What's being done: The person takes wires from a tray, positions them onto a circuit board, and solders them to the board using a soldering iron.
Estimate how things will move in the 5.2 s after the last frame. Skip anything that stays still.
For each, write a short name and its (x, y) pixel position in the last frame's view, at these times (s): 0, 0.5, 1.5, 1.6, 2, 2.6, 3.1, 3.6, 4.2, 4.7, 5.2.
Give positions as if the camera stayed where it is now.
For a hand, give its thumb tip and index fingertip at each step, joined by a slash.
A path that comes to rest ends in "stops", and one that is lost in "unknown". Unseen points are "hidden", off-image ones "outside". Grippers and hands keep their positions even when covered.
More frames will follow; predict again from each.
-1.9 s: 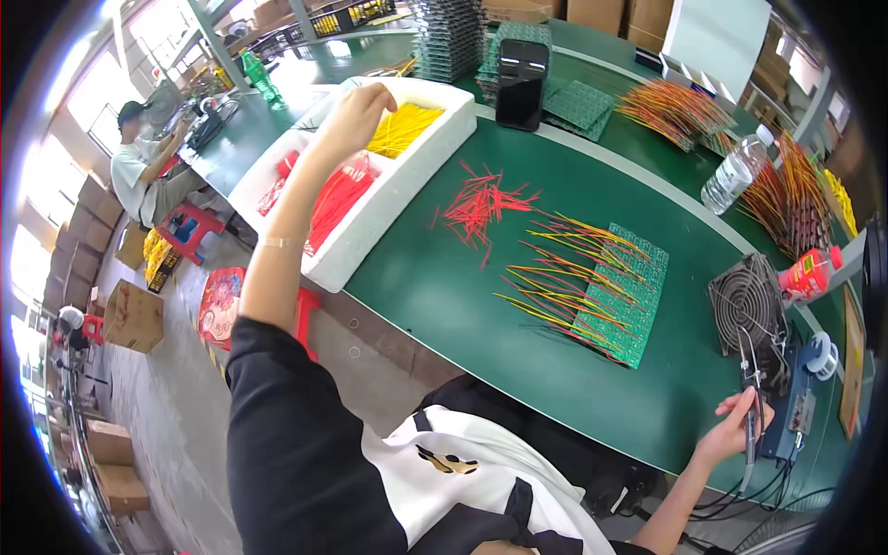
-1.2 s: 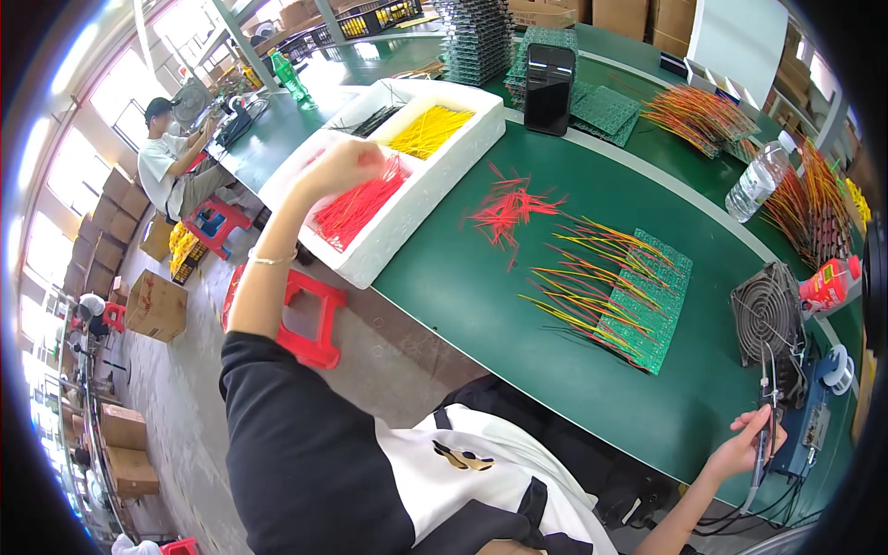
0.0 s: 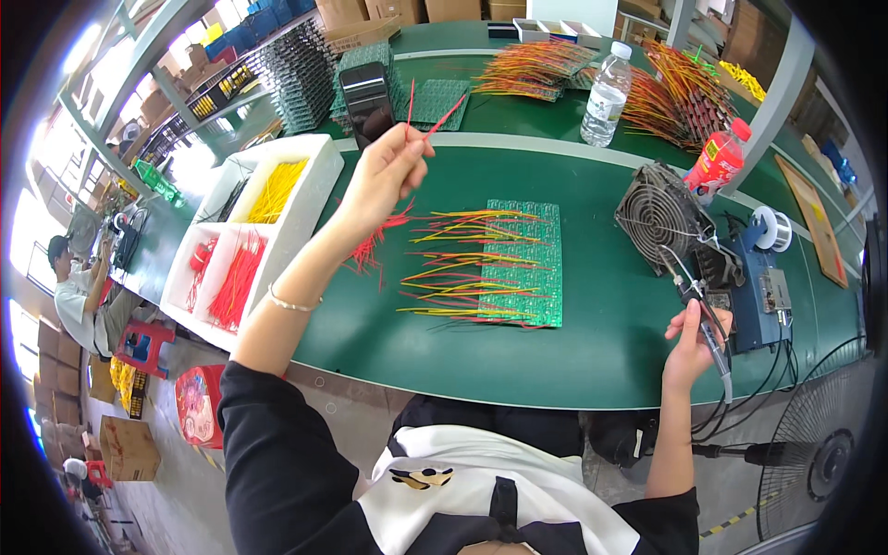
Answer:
soldering iron: (697, 302) (698, 306) (692, 297) (691, 294) (694, 288) (695, 289) (689, 307) (672, 289) (617, 276) stops
small bunch of red wires: (425, 132) (216, 188) (225, 252) (223, 254) (222, 243) (348, 105) (523, 182) (501, 214) (493, 222) (502, 238) (501, 238)
left hand: (424, 141)/(428, 156) (215, 206)/(225, 205) (232, 268)/(230, 270) (230, 267)/(229, 271) (225, 254)/(222, 248) (333, 138)/(332, 125) (516, 189)/(511, 193) (494, 226)/(492, 225) (502, 245)/(499, 245) stops
right hand: (696, 302)/(699, 310) (699, 309)/(698, 317) (694, 301)/(695, 308) (694, 300)/(694, 307) (695, 300)/(696, 308) (702, 300)/(706, 311) (683, 306)/(692, 312) (671, 286)/(675, 292) (623, 268)/(630, 279) (633, 269)/(637, 282) (630, 270)/(635, 282)

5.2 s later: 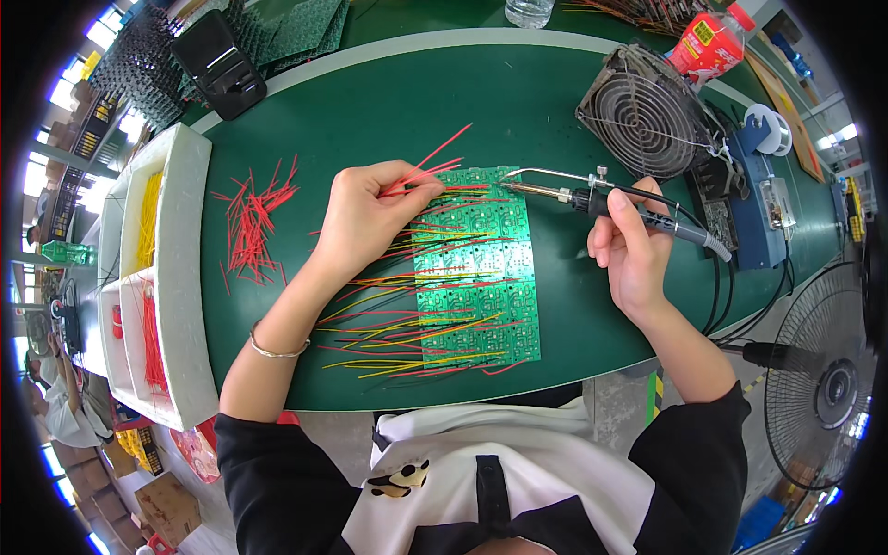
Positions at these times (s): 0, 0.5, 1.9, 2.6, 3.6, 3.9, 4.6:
soldering iron: (599, 203) hidden (598, 204) (699, 218) (601, 257) (596, 258) (593, 259)
small bunch of red wires: (420, 175) (418, 175) (421, 174) (378, 166) (434, 217) stops
left hand: (428, 189)/(429, 186) (429, 189)/(426, 185) (430, 186)/(428, 185) (381, 179)/(380, 173) (435, 222)/(437, 214) (431, 221)/(435, 214) (439, 224)/(438, 214)

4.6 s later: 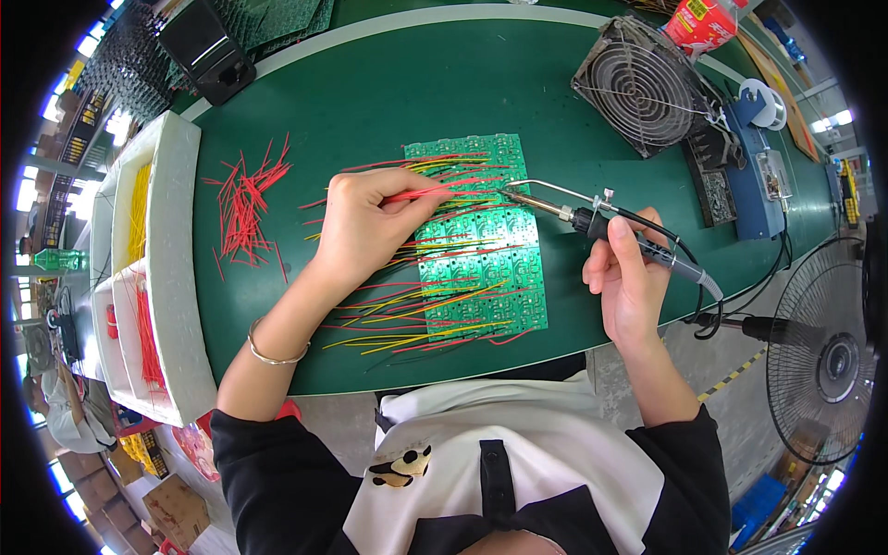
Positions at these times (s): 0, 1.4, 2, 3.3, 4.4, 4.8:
soldering iron: (597, 225) (672, 230) (613, 265) (598, 271) (627, 265) (684, 209)
small bunch of red wires: (427, 191) (417, 208) (429, 228) (429, 223) (427, 225) (412, 255)
left hand: (438, 193)/(437, 184) (425, 222)/(416, 220) (431, 237)/(436, 227) (426, 237)/(433, 231) (426, 239)/(434, 231) (389, 245)/(399, 241)
right hand: (620, 216)/(621, 235) (695, 233)/(683, 239) (637, 261)/(638, 275) (620, 267)/(626, 282) (649, 266)/(649, 276) (701, 214)/(693, 223)

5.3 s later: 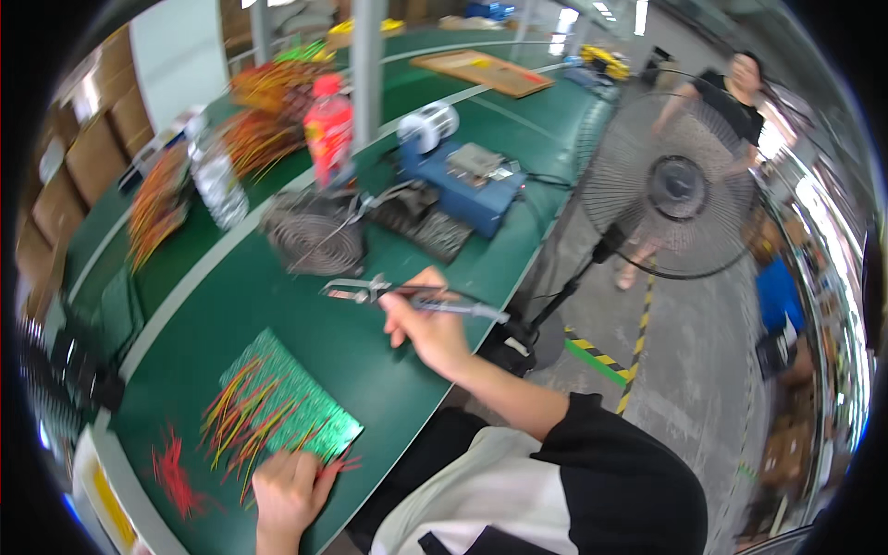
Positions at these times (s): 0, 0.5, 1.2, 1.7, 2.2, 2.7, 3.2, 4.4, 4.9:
soldering iron: (409, 298) (415, 297) (412, 289) (411, 288) (410, 286) (409, 285) (395, 307) (374, 366) (372, 366)
small bunch of red wires: (340, 466) (296, 472) outside (248, 424) (272, 410) (279, 409) stops
green circuit board with wires: (291, 397) (291, 397) (291, 397) (291, 397) (269, 391) (275, 386) stops
left hand: (336, 468)/(313, 476) (306, 475)/(296, 473) unknown
right hand: (388, 300)/(401, 296) (401, 292)/(413, 293) (414, 287)/(423, 289) unknown

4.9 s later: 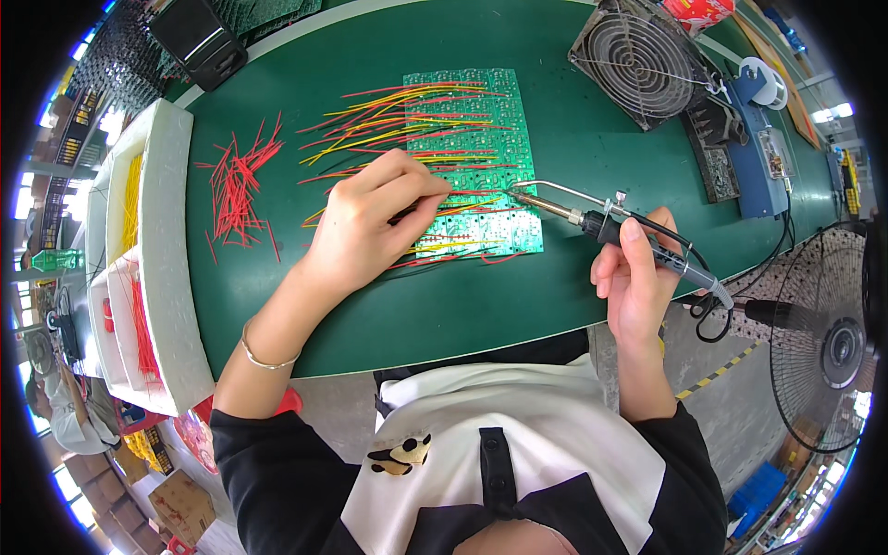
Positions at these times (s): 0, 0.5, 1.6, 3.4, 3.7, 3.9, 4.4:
soldering iron: (605, 229) (616, 225) (688, 200) (615, 236) (607, 238) stops
left hand: (433, 197)/(440, 191) (434, 196)/(442, 189) (443, 252)/(463, 245) (435, 211)/(449, 200) stops
right hand: (632, 220)/(633, 239) (642, 217)/(638, 234) (700, 208)/(698, 216) (647, 228)/(646, 250) (637, 229)/(639, 250) stops

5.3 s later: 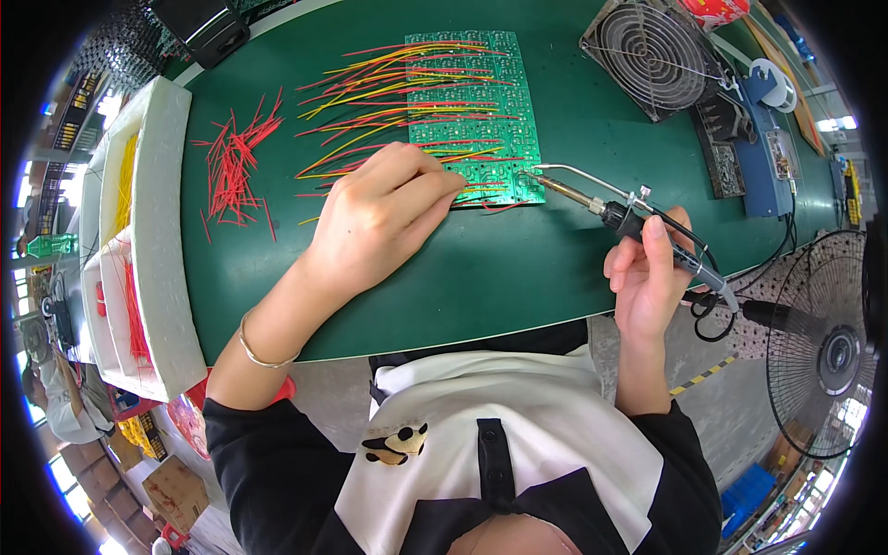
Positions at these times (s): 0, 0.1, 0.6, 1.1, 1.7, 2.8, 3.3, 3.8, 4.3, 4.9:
soldering iron: (626, 222) (633, 220) (726, 201) (711, 190) (709, 184) (707, 186) (705, 180) (708, 184) (708, 195) (714, 196)
green circuit board with wires: (473, 118) (473, 118) (473, 127) (473, 164) stops
small bunch of black wires: hidden hidden hidden hidden hidden hidden (108, 191) (94, 194) hidden (399, 26)
left hand: (442, 193)/(457, 181) (442, 193)/(455, 180) (459, 225)/(460, 203) (295, 223)/(259, 163) (139, 301)/(130, 300) (123, 192)/(119, 196) (106, 199)/(105, 202) (90, 197)/(90, 192) unknown
right hand: (653, 219)/(648, 235) (663, 217)/(656, 234) (744, 210)/(729, 212) (728, 198)/(717, 206) (723, 187)/(715, 200) (722, 193)/(712, 196) (720, 189)/(710, 189) (722, 191)/(714, 198) (720, 194)/(712, 199) (727, 199)/(718, 204)

